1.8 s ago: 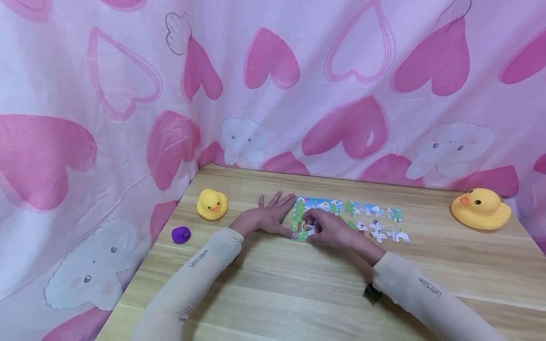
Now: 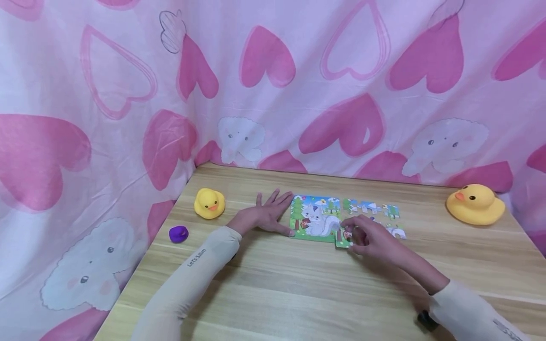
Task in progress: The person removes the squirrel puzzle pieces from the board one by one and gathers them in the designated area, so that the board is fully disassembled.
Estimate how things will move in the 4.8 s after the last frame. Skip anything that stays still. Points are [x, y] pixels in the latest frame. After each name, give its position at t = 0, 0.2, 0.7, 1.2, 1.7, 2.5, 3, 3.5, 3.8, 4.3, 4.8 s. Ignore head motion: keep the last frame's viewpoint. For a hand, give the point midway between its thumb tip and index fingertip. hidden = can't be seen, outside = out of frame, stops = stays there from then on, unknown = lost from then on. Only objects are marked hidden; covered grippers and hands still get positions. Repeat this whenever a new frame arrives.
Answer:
puzzle corner piece with tree trunk and acorn: [344, 238] [351, 247] [356, 248] stops
right hand: [348, 240] [354, 247] [358, 250] [346, 239] [327, 228] [318, 230] [318, 233] [317, 233] [317, 232] [317, 231] [326, 232]

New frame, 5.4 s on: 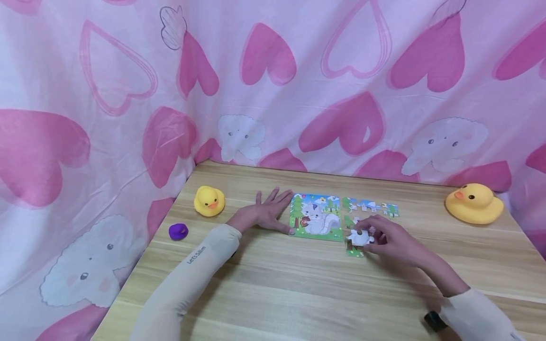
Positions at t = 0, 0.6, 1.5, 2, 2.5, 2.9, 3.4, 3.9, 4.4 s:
puzzle piece with white squirrel body: [360, 238] [378, 249] stops
right hand: [361, 241] [380, 251] [380, 254] [360, 241] [338, 233] [330, 232] stops

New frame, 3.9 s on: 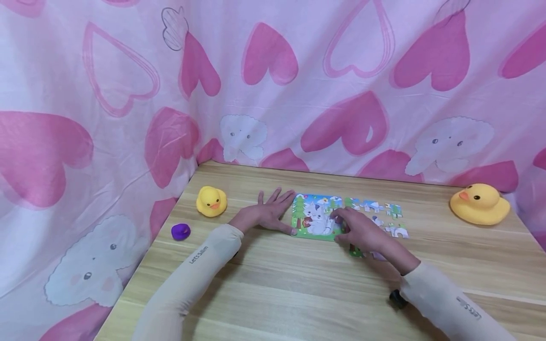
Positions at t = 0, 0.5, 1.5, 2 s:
puzzle corner piece with grass and white tail: [336, 230] [334, 228] [365, 231] [398, 245]
right hand: [333, 229] [334, 229] [368, 235] [401, 247]

